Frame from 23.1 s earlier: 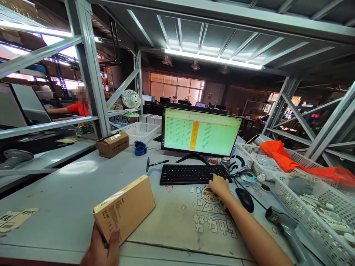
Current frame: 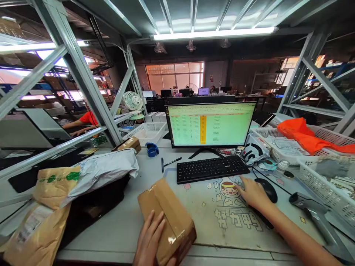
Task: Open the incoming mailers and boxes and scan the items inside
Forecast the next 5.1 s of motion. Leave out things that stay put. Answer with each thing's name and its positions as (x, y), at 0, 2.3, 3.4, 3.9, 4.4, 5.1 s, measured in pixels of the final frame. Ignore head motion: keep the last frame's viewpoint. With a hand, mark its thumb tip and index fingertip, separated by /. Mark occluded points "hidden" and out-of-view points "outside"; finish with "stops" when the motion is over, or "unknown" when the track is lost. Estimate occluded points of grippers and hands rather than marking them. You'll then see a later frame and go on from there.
black and yellow utility knife: (260, 214) outside (263, 241) (204, 225) (303, 244) (275, 228)
taped brown cardboard shipping box: (167, 220) (181, 222) (188, 221) (212, 229) (203, 238) (196, 231)
left hand: (170, 248)/(165, 221) (154, 233)/(140, 215) (178, 237)/(172, 210) (215, 242)/(207, 230) (194, 243)/(192, 218) outside/(211, 254)
right hand: (237, 186)/(240, 177) outside/(242, 249) (263, 244)/(252, 224) (210, 221)/(209, 222) (299, 241)/(301, 241) (228, 246)/(217, 231)

